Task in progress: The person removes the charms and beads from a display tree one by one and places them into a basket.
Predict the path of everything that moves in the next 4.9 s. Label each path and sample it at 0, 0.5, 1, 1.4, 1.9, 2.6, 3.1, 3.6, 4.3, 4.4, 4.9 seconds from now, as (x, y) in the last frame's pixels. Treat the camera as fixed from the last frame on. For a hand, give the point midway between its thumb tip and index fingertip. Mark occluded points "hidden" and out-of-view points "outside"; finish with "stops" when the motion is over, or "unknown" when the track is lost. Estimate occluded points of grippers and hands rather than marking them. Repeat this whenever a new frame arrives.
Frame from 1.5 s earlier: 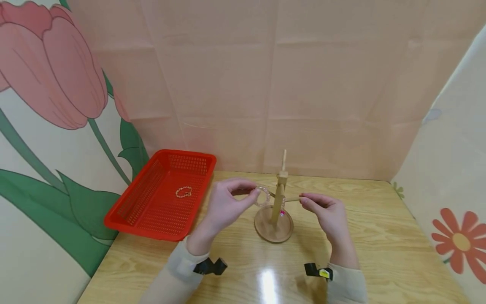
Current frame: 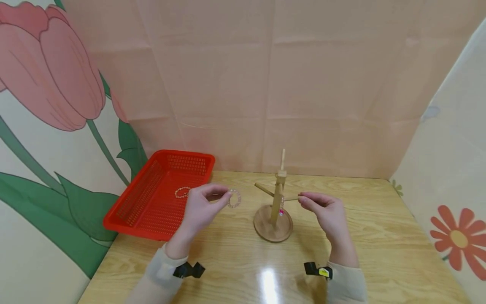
pale pink bead bracelet: (234, 198) (220, 200) (204, 200) (196, 200) (187, 199) (177, 200) (178, 204) (180, 205) (178, 207) stops
left hand: (241, 194) (226, 196) (211, 195) (202, 194) (192, 193) (184, 194) (185, 199) (187, 201) (184, 203) stops

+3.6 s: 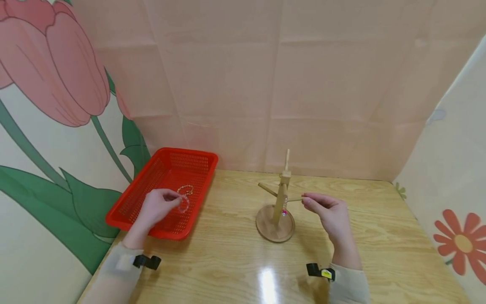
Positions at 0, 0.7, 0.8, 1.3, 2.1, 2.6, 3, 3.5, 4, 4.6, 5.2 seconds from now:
left hand: (189, 199) (186, 202) (186, 202) (183, 201) (182, 199) (184, 197) (188, 190) (197, 184) (213, 177) (252, 175) (272, 175)
right hand: (313, 197) (313, 197) (313, 197) (313, 197) (313, 197) (314, 197) (314, 194) (314, 193) (325, 187) (319, 184) (301, 193)

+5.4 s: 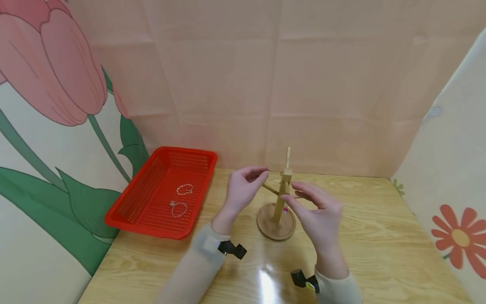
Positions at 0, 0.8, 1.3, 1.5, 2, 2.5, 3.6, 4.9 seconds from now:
left hand: (277, 172) (283, 173) (285, 175) (288, 176) (288, 176) (288, 177) (287, 176) (282, 173)
right hand: (297, 192) (300, 194) (309, 190) (312, 188) (314, 186) stops

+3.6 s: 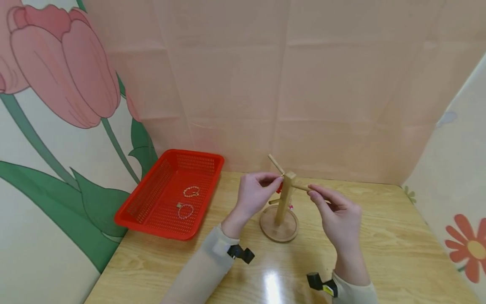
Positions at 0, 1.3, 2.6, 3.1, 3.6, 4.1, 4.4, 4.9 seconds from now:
red charm keyring: (279, 186) (276, 184) (274, 180) (271, 178) (269, 175) (267, 173) (266, 172) (262, 170)
left hand: (291, 179) (287, 177) (283, 173) (281, 170) (279, 168) (276, 165) (274, 165) (270, 162)

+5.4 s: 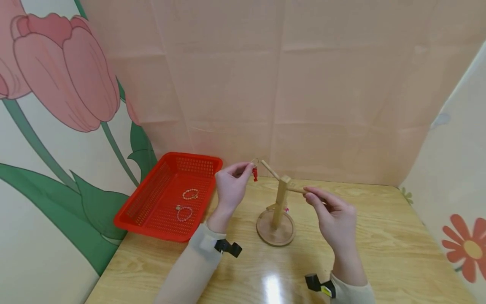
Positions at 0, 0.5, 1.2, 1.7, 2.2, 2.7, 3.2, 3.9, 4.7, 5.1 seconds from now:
red charm keyring: (255, 171) (251, 174) (232, 179) (212, 185) (192, 192) (180, 202) (173, 206) (169, 210) (165, 208) (165, 210)
left hand: (262, 165) (258, 167) (239, 172) (217, 180) (196, 187) (185, 196) (181, 199) (176, 206) (172, 199) (172, 194)

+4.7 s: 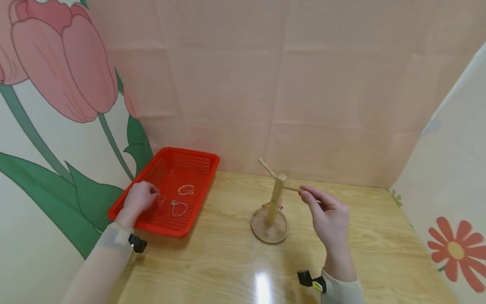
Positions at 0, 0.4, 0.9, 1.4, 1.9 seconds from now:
left hand: (168, 194) (168, 189) (170, 188) (184, 181) (213, 179)
right hand: (313, 191) (312, 191) (313, 190) (315, 185) (315, 173)

